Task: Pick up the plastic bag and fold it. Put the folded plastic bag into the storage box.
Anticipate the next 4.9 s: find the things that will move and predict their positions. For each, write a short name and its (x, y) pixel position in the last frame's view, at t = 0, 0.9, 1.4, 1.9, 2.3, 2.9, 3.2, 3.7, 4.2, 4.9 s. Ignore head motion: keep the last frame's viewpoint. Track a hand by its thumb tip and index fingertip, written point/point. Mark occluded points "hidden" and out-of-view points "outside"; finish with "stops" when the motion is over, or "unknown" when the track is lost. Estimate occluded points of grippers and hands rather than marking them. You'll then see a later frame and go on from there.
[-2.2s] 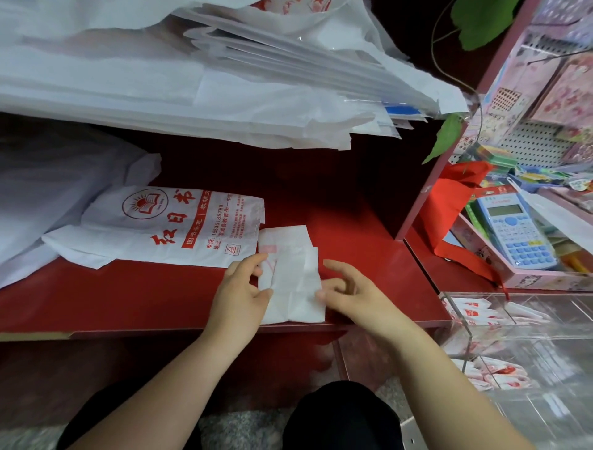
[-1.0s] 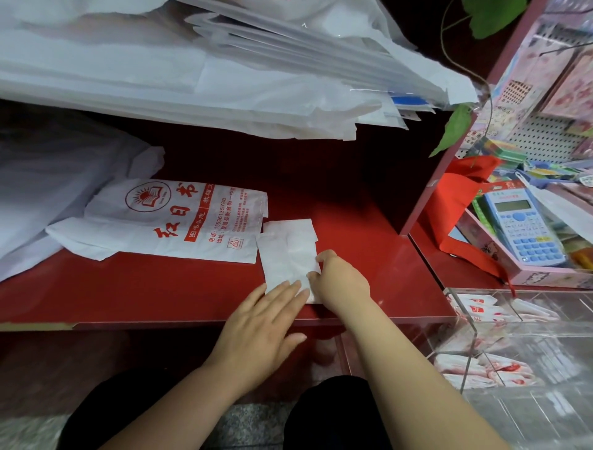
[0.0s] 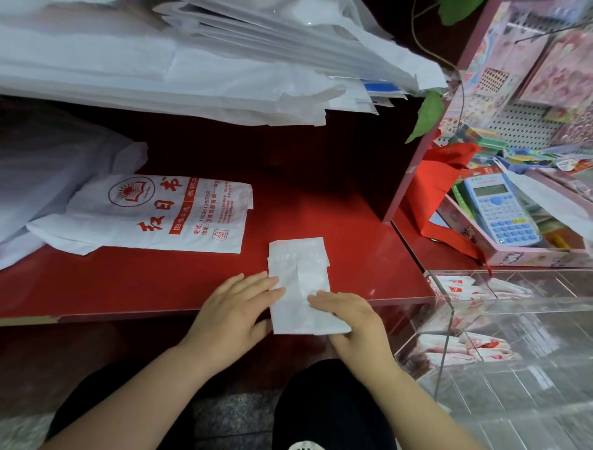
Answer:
white plastic bag with red print: (300, 286) (300, 271) (304, 272) (297, 282) (322, 299) (447, 304) (510, 300) (568, 271) (510, 267) (495, 278)
left hand: (277, 323)/(279, 296) (279, 289)/(278, 260) (295, 269)/(297, 235) (290, 321)/(275, 286) (296, 297)/(291, 300) (423, 293)/(407, 303) (503, 293)/(501, 279) (507, 294)/(508, 267) (505, 300)/(506, 290) (497, 286)/(499, 280)
right hand: (320, 314)/(307, 294) (313, 264)/(330, 273) (317, 263)/(313, 247) (298, 297)/(300, 257) (331, 318)/(331, 283) (454, 308)/(470, 267) (528, 293)/(514, 286) (571, 276)/(578, 259) (530, 267)/(528, 271) (502, 276)/(504, 278)

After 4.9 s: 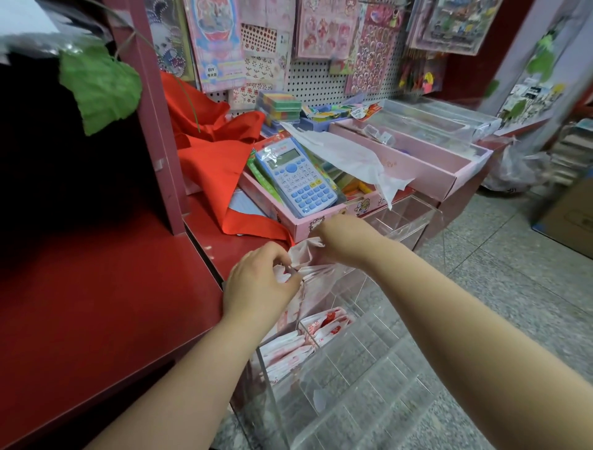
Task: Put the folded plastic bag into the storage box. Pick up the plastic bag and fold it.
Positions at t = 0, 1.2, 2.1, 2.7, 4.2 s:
white plastic bag with red print: (350, 158) (350, 158) (280, 208) (102, 312) outside
left hand: (299, 268)/(292, 264) (210, 306)/(207, 299) (157, 253)/(172, 248) outside outside
right hand: (309, 249)/(314, 248) (299, 242)/(301, 242) (264, 272)/(252, 249) (76, 445)/(49, 435) (101, 343)/(87, 374)

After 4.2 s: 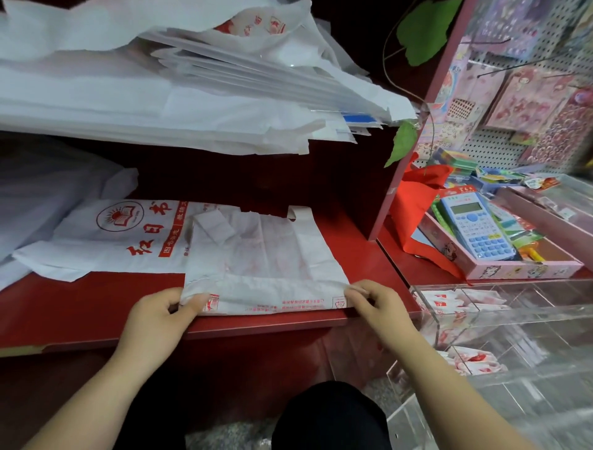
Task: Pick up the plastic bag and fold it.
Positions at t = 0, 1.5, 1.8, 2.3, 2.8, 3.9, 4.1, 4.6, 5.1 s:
white plastic bag with red print: (264, 264) (253, 257) (248, 270) (249, 277) (262, 272) (266, 265) (264, 265) (271, 275) (272, 273)
left hand: (207, 291)/(208, 306) (269, 337)/(257, 262) (187, 384)/(208, 301) (257, 361)/(270, 334) (188, 304)/(186, 312) (317, 287)/(312, 257) (317, 287)/(313, 258) (249, 281)/(231, 251) (340, 309)/(341, 277)
right hand: (344, 291)/(346, 303) (301, 308)/(302, 271) (321, 290)/(329, 258) (273, 337)/(267, 325) (320, 298)/(319, 324) (350, 279)/(349, 256) (333, 291)/(326, 286) (331, 292)/(342, 273) (342, 282)/(348, 282)

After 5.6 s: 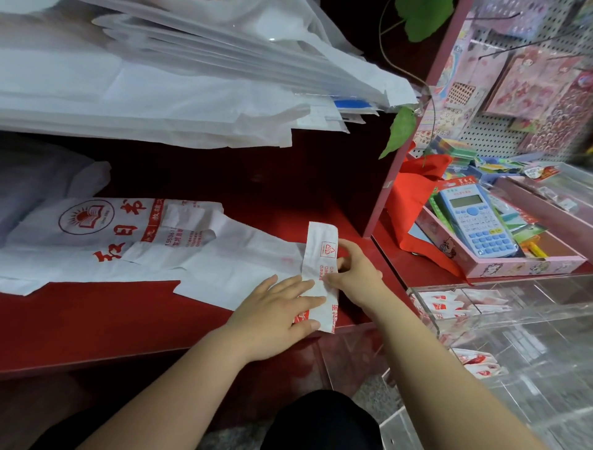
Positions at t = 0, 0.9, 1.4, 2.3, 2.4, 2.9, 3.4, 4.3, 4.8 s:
white plastic bag with red print: (255, 267) (255, 257) (265, 264) (269, 262) (270, 260) (272, 262) (264, 262) (262, 283) (233, 293)
left hand: (322, 313)/(332, 284) (343, 325)/(347, 246) (313, 298)/(307, 261) (312, 303)/(317, 271) (318, 312)/(316, 270) (331, 306)/(351, 274) (315, 321)/(297, 319) (260, 273)/(253, 242) (195, 295)/(171, 282)
right hand: (324, 274)/(323, 244) (337, 290)/(327, 289) (335, 277)/(338, 269) (361, 237)/(365, 235) (354, 251)/(362, 252) (344, 255)/(351, 253) (342, 295)/(331, 297) (324, 306)/(319, 310) (306, 306)/(313, 314)

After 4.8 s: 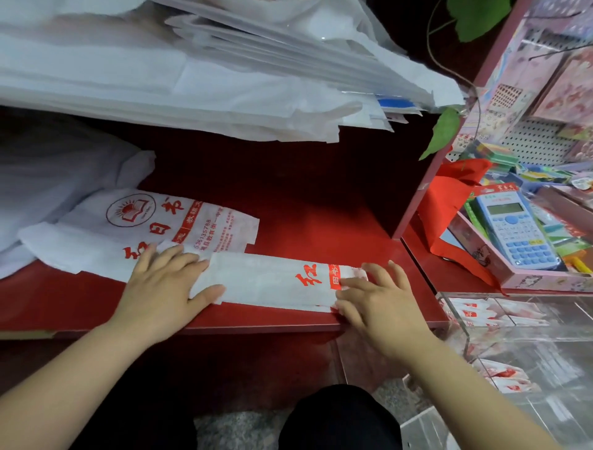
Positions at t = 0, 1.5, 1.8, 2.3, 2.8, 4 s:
white plastic bag with red print: (264, 281) (310, 309) (320, 306) (320, 270) (320, 267) (324, 307)
left hand: (231, 279)/(206, 267) (276, 334)/(291, 328) (298, 316)/(299, 323) (292, 272)/(311, 243) (320, 329)/(316, 295) (291, 332)/(307, 312)
right hand: (334, 300)/(339, 309) (352, 356)/(317, 311) (337, 319)/(331, 320) (335, 266)/(335, 279) (334, 266)/(341, 279) (350, 332)/(341, 315)

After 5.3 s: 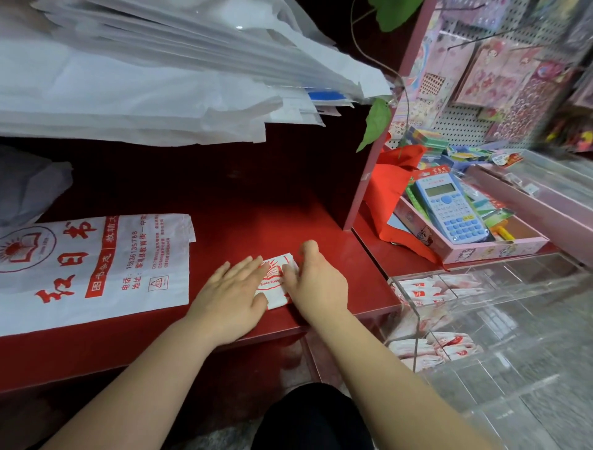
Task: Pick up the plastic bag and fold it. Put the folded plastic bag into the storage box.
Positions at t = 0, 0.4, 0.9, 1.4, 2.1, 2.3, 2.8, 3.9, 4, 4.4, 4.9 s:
white plastic bag with red print: (276, 279) (266, 310) (342, 323) (521, 298) (501, 272) (501, 283) (493, 300) hidden hidden hidden hidden
white plastic bag with red print: (79, 269) (79, 269) (79, 269) hidden hidden hidden hidden (24, 284) (24, 281) (151, 302) (167, 325)
left hand: (265, 287)/(272, 248) (255, 353)/(258, 304) (344, 322)/(318, 326) (467, 309)/(430, 258) (462, 329)/(431, 262) (463, 330)/(429, 263) (463, 330)/(431, 261) (145, 299)/(113, 258) (123, 299)/(72, 256) (219, 359)/(193, 328) (201, 349)/(204, 351)
right hand: (284, 257)/(298, 251) (275, 352)/(279, 305) (356, 336)/(347, 314) (541, 305)/(527, 299) (529, 262)/(519, 267) (515, 273)/(505, 275) (500, 281)/(499, 289) (241, 278)/(246, 246) (241, 280)/(249, 248) (229, 359)/(238, 292) (301, 317)/(286, 298)

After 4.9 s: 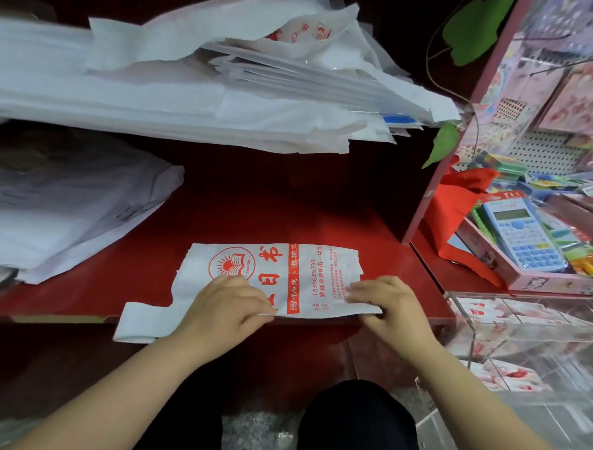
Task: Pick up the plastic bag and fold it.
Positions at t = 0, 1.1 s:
white plastic bag with red print: (259, 283) (288, 257)
left hand: (274, 315)/(273, 320) (268, 355)/(268, 299)
right hand: (356, 307)/(343, 291) (288, 306)/(288, 311)

